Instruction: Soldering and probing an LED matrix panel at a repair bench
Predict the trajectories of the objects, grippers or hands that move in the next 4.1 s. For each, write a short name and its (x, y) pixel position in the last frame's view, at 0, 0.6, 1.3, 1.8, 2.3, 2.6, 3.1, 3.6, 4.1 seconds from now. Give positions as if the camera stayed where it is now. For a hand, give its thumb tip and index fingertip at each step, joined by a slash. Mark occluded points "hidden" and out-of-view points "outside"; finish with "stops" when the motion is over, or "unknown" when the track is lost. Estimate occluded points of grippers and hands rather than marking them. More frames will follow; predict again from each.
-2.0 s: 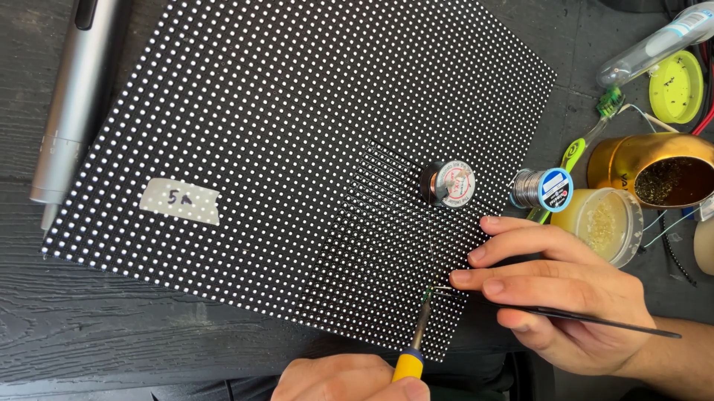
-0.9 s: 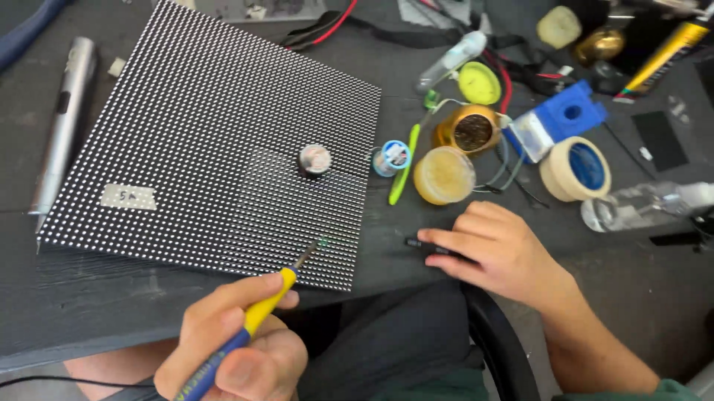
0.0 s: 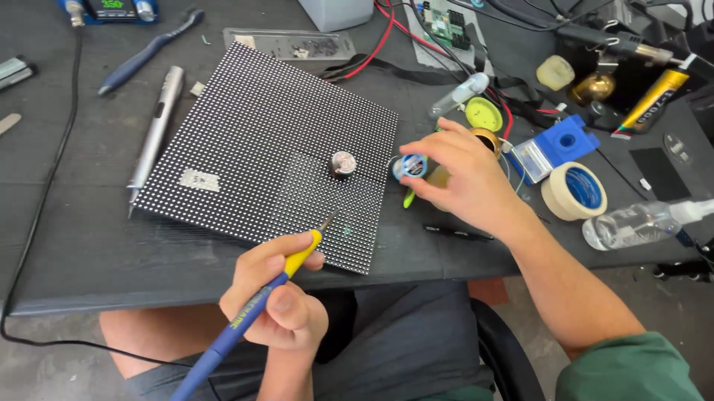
blue and yellow soldering iron: (254, 307) (279, 267) (310, 207) (327, 226) (289, 215) (305, 219) (329, 237) (336, 237) (333, 230)
blue spool of solder wire: (409, 167) (388, 226) (406, 245) (411, 245) (418, 233) (409, 239) (409, 247) stops
left hand: (275, 288)/(272, 267) (300, 254)/(296, 231) (328, 212)/(328, 209) (347, 201)/(346, 210) (307, 218)/(299, 210) (289, 255)/(297, 236) (332, 237)/(340, 239) (332, 241)/(346, 240) (334, 236)/(342, 233)
right hand: (402, 180)/(403, 152) (364, 234)/(367, 203) (375, 234)/(382, 194) (392, 234)/(390, 202) (388, 222)/(394, 187) (376, 217)/(378, 195) (380, 219)/(374, 198) (378, 218)/(373, 191) (376, 221)/(368, 194)

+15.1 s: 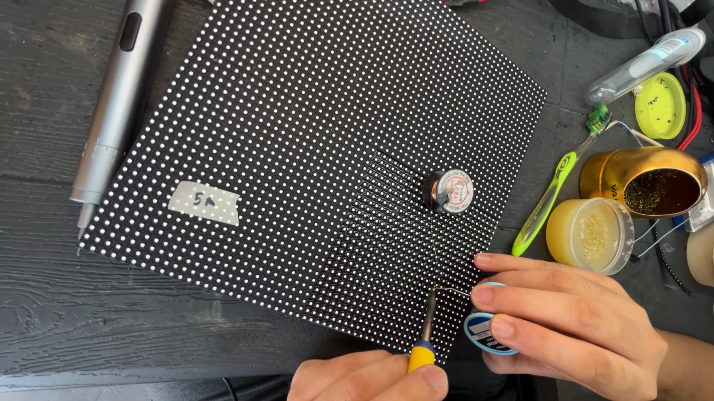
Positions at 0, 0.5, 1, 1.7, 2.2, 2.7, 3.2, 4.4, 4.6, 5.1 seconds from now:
blue and yellow soldering iron: (421, 360) (421, 361) (421, 360) (419, 362) (419, 365) (417, 369) (386, 400) outside outside outside
blue spool of solder wire: (491, 327) (490, 328) (491, 330) (493, 329) (491, 329) (494, 328) (523, 325) (668, 273) stops
left hand: (429, 373)/(437, 371) (429, 373)/(437, 374) (429, 374)/(438, 371) (429, 377)/(433, 374) (427, 376)/(433, 378) (413, 375)/(433, 387) outside outside outside outside
right hand: (492, 356)/(502, 323) (492, 356)/(502, 324) (492, 357)/(502, 324) (490, 358)/(500, 324) (490, 358)/(501, 323) (493, 357)/(504, 321) (524, 375)/(533, 336) outside outside outside

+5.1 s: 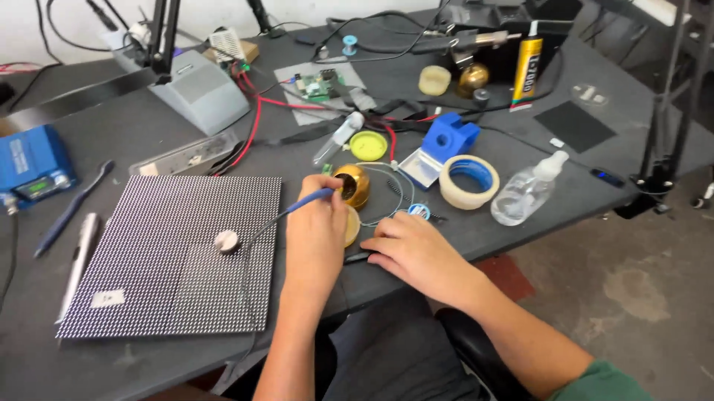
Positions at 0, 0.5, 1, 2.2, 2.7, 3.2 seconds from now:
blue and yellow soldering iron: (315, 197) (285, 236) outside (181, 321) (190, 316) (84, 349)
black tweezers: (359, 257) (376, 257) (354, 271) (233, 252) (234, 260) hidden
left hand: (333, 194)/(337, 185) (312, 215)/(311, 200) (17, 397)/(30, 386) (177, 323)/(190, 316) (179, 329)/(196, 320) (78, 364)/(90, 356)
right hand: (368, 259)/(363, 248) (370, 263)/(368, 259) (358, 300)/(354, 299) (224, 266)/(223, 260) (225, 271)/(223, 266) (405, 254)/(392, 250)

